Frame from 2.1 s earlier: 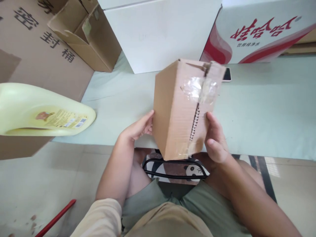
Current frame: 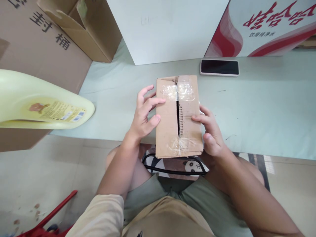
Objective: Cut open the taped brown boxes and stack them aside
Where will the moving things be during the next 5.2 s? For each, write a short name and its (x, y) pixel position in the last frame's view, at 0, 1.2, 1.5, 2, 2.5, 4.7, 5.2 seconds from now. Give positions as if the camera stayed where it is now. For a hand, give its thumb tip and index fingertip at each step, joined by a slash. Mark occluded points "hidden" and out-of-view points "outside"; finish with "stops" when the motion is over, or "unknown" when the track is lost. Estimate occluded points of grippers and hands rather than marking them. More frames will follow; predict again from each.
small taped brown cardboard box: (178, 117) (181, 114) (181, 113) (184, 106) (182, 94) stops
white utility knife: hidden (203, 107) (214, 97) (211, 100) (228, 109) hidden hidden
left hand: (160, 119)/(164, 103) (161, 114)/(164, 103) (171, 151)/(177, 125) (186, 147)/(188, 128) (183, 133)/(184, 121) stops
right hand: (203, 136)/(192, 119) (206, 113)/(206, 106) (207, 111)/(208, 104) (206, 114)/(206, 107) (223, 114)/(222, 115) unknown

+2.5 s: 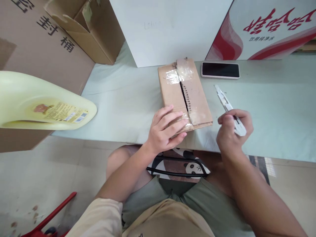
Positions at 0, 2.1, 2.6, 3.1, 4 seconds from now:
white utility knife: (230, 111) hidden hidden (241, 137) (241, 137)

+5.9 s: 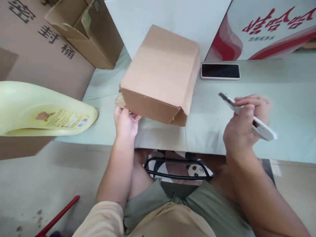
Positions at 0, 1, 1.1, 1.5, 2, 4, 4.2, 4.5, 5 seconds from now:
small taped brown cardboard box: (162, 76) (188, 90) (188, 90) (189, 91) (187, 92) (178, 114) (181, 120) (180, 103) (174, 97)
left hand: (132, 101)/(129, 101) (159, 112)/(154, 106) (160, 112)/(155, 106) (154, 109)/(155, 112) (150, 112)/(153, 110) unknown

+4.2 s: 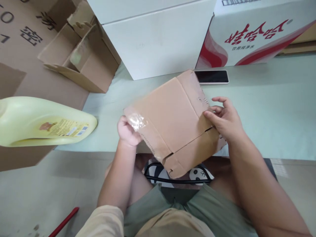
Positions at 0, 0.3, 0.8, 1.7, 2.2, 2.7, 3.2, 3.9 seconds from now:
small taped brown cardboard box: (175, 124) (174, 108) (167, 103) (169, 101) (169, 103) (167, 101) (168, 100) (161, 96)
left hand: (128, 111)/(139, 112) (153, 120)/(150, 109) (145, 116)/(139, 102) (147, 117)/(143, 104) (147, 118)/(143, 105) (148, 118)/(144, 104) (145, 114)/(139, 102) (141, 110)/(135, 105)
right hand: (202, 113)/(212, 102) (215, 104)/(215, 101) (206, 108)/(204, 107) (205, 113)/(207, 112) (204, 117)/(206, 113) (203, 119)/(201, 113) (210, 110)/(208, 111) (185, 122)/(187, 129)

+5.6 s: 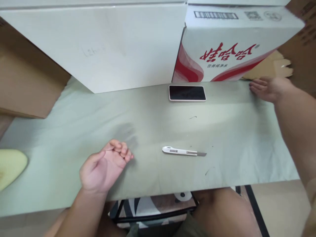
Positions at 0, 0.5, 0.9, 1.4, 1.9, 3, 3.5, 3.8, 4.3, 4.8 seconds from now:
brown cardboard box with notched flaps: (30, 76) (30, 76) (30, 76) (40, 79) (136, 148) (139, 155) (106, 129) (148, 121) (142, 137) (145, 134)
left hand: (103, 151)/(117, 148) (31, 188)/(15, 171) outside outside outside/(5, 169) (65, 180)/(86, 152) unknown

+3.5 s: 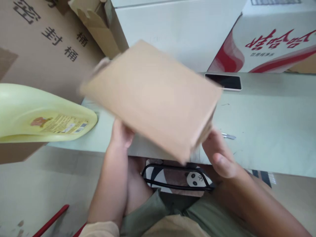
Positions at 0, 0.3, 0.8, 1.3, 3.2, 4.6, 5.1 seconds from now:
white utility knife: (228, 136) (228, 136) (228, 136) (228, 136) (250, 168) hidden (241, 167)
brown cardboard box with notched flaps: (153, 99) (182, 100) (176, 113) (178, 111) (181, 108) stops
right hand: (210, 156)/(197, 122) (204, 150)/(200, 122) (195, 145)/(188, 131) (209, 128)/(204, 118) (242, 162)/(233, 166) unknown

